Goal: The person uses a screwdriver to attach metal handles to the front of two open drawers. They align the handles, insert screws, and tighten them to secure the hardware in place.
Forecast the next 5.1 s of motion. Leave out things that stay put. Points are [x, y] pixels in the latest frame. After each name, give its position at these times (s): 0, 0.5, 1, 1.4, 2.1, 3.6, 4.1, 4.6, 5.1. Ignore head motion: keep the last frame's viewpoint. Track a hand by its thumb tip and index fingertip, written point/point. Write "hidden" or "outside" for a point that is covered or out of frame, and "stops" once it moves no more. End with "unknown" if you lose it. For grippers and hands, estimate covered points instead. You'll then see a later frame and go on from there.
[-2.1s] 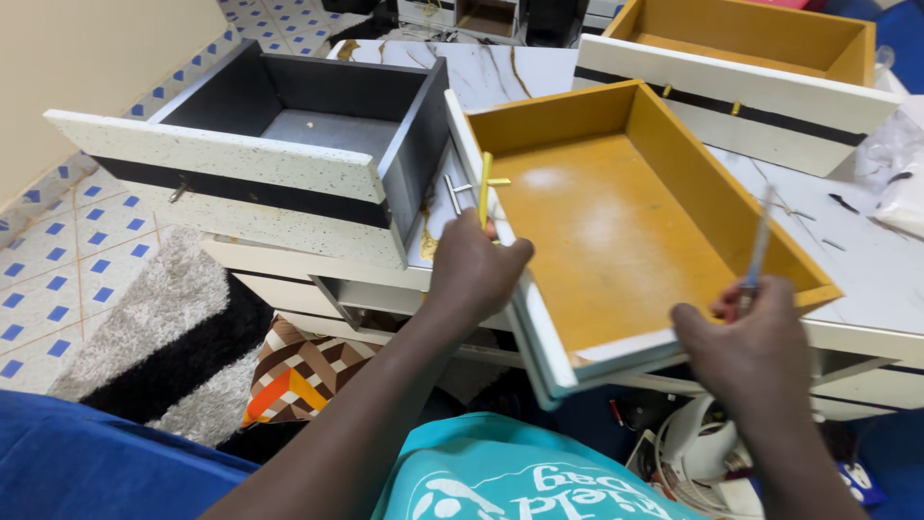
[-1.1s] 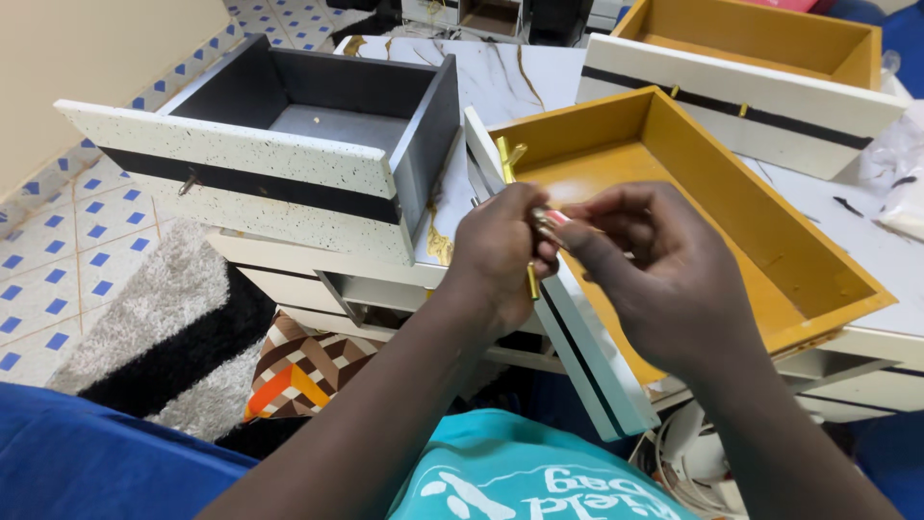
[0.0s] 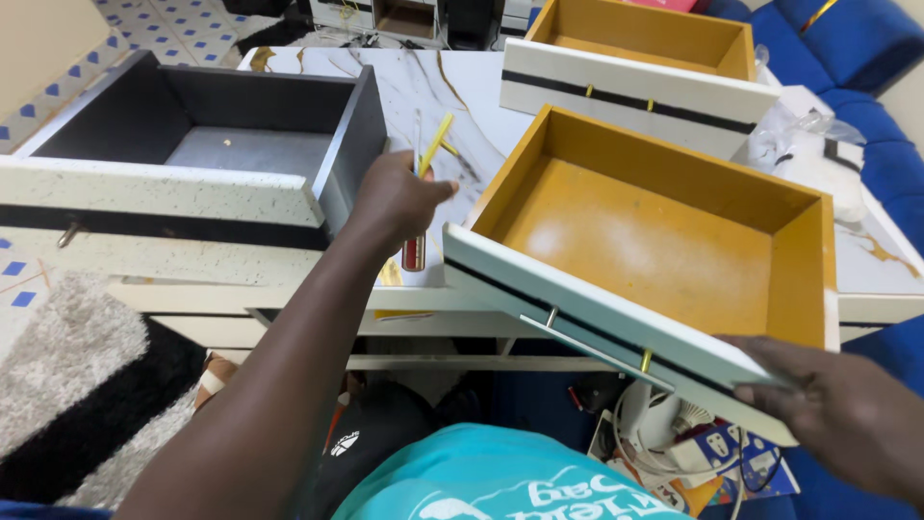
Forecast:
yellow drawer with white front and silver handle: [657, 253] [648, 278] [646, 293] [643, 278] [636, 230] stops
gold bar handle: [432, 152] [495, 158] [504, 187] [503, 185] [457, 195] [132, 269] [95, 296] [114, 265] [139, 253]
red-handled screwdriver: [416, 217] [459, 198] [475, 224] [473, 226] [438, 249] [129, 315] [103, 340] [111, 305] [101, 301]
left hand: [454, 192]/[433, 195] [507, 195]/[476, 196] [502, 228]/[482, 222] [505, 229]/[488, 224] [462, 210]/[474, 224] [109, 267]/[134, 266] [94, 278]/[115, 276] [85, 253]/[104, 255] [69, 250]/[100, 249]
right hand: [738, 388]/[721, 349] [672, 424]/[633, 431] [612, 380]/[597, 373] [627, 349]/[584, 349] [612, 362]/[586, 364] [114, 281]/[127, 267] [46, 273]/[82, 233] [167, 276]/[175, 284] [189, 249]/[189, 257]

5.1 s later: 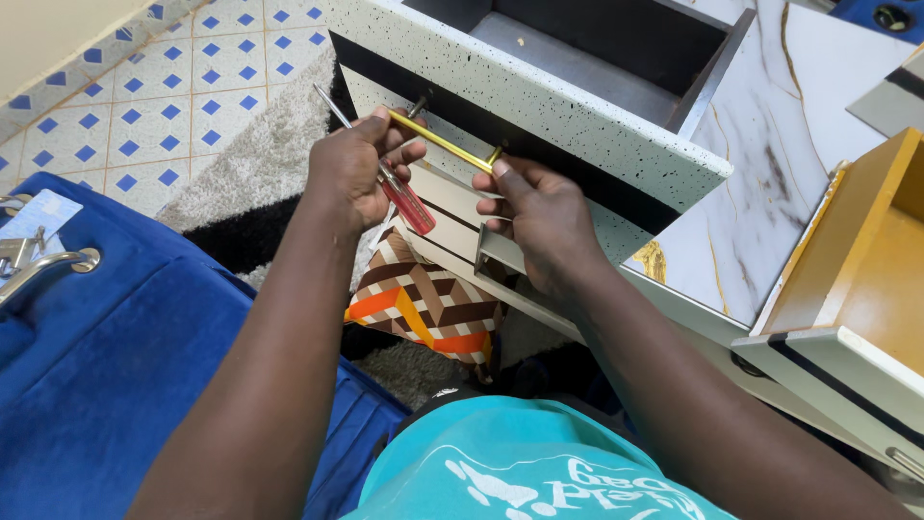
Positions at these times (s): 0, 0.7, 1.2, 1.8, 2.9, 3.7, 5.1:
yellow drawer with white front and silver handle: [859, 296] [859, 296] [859, 296] [859, 296] [889, 336] [880, 333] outside
gold bar handle: [443, 143] [446, 137] [446, 138] [438, 169] [751, 334] [728, 329] outside
red-handled screwdriver: [384, 173] [384, 171] [386, 171] [401, 213] [705, 335] [699, 320] outside
left hand: [380, 111]/[401, 121] [390, 111]/[404, 116] [391, 109]/[400, 116] [405, 135]/[427, 146] [783, 289]/[773, 316] [810, 330]/[746, 338] outside
right hand: [506, 163]/[488, 167] [514, 158]/[499, 156] [514, 161]/[495, 161] [510, 187]/[488, 185] outside outside unknown

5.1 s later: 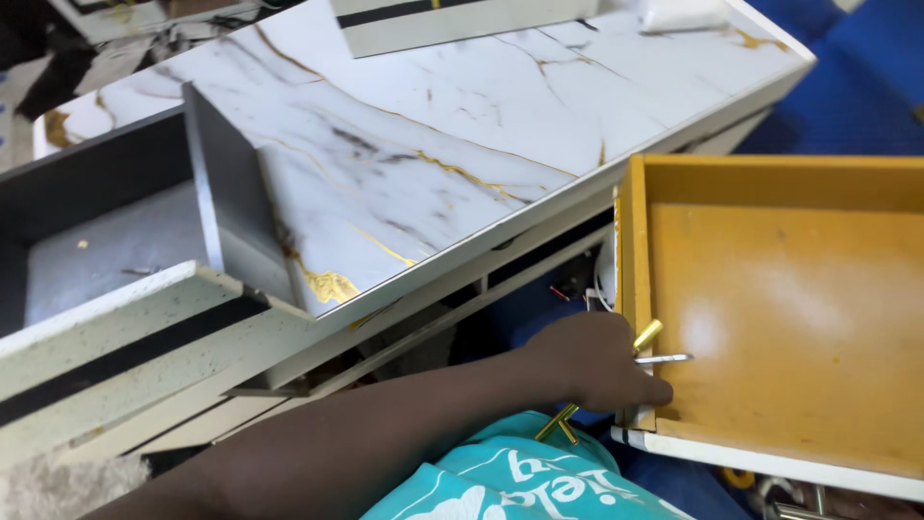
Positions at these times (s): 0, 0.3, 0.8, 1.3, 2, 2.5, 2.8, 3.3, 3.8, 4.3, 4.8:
yellow drawer with white front and silver handle: [780, 318] [762, 391] [692, 340] [654, 316] [647, 298] [636, 301] [637, 308] [627, 307] [635, 308] [629, 305] [623, 302]
gold bar handle: [599, 380] [591, 428] [550, 410] [544, 403] [522, 387] [501, 370] [504, 382] [500, 383] [493, 380] stops
red-handled screwdriver: [642, 361] [637, 410] [583, 371] [575, 366] [548, 347] [522, 331] [528, 347] [522, 347] stops
left hand: [667, 407]/[609, 391] [631, 450]/[626, 446] [595, 393]/[559, 414] [588, 393]/[555, 408] [555, 366]/[530, 383] [536, 352]/[508, 374] [540, 364]/[510, 383] [536, 365]/[506, 387] [529, 362]/[500, 384] stops

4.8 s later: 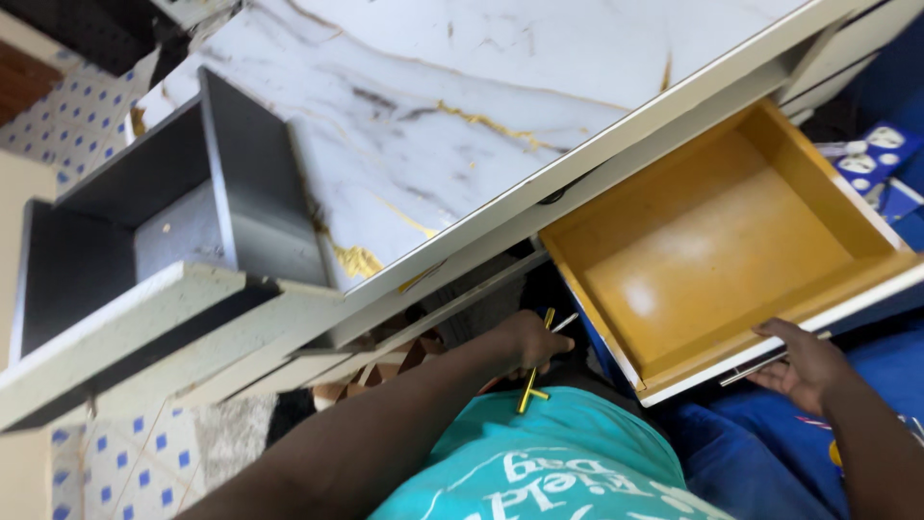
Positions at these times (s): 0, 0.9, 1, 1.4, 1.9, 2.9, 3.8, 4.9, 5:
yellow drawer with white front and silver handle: [715, 260] [702, 238] [704, 223] [704, 243] [596, 269] stops
dark gray drawer with speckled white front: [166, 253] [166, 253] [166, 253] [166, 253] [166, 253] [159, 298] [220, 273] [256, 248] [256, 248]
gold bar handle: [534, 364] [536, 346] [538, 334] [523, 322] [374, 273] [150, 249] [308, 148] outside outside
red-handled screwdriver: [560, 325] [556, 308] [554, 297] [527, 285] [318, 302] [133, 448] [146, 454] outside outside
left hand: [572, 345]/[538, 368] [568, 322]/[544, 345] [569, 318]/[551, 340] [550, 292]/[546, 311] [301, 219]/[373, 247] [129, 399]/[149, 397] [156, 406]/[171, 401] outside outside
right hand: [760, 330]/[757, 327] [740, 273]/[727, 278] [745, 265]/[730, 270] [713, 300]/[737, 316] [406, 265]/[412, 265] [203, 322]/[211, 277] [342, 258]/[356, 204] outside/[41, 365] [4, 306]/[67, 289]

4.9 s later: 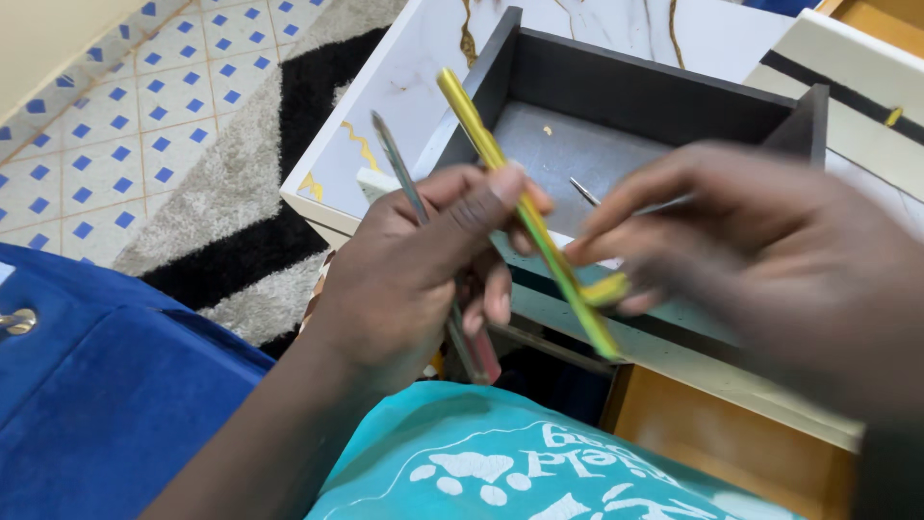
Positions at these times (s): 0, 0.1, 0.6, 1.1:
gold bar handle: [528, 214] [519, 217] [508, 259] [498, 280]
red-handled screwdriver: [442, 260] [435, 262] [433, 293] [479, 264]
small clear tester screwdriver: [589, 196] [589, 196] [589, 196] [591, 221]
left hand: [499, 165]/[549, 217] [481, 169]/[525, 222] [496, 236]/[503, 285] [520, 265]/[499, 307]
right hand: [648, 225]/[631, 216] [702, 157]/[684, 169] [612, 232]/[611, 219] [594, 223]/[601, 217]

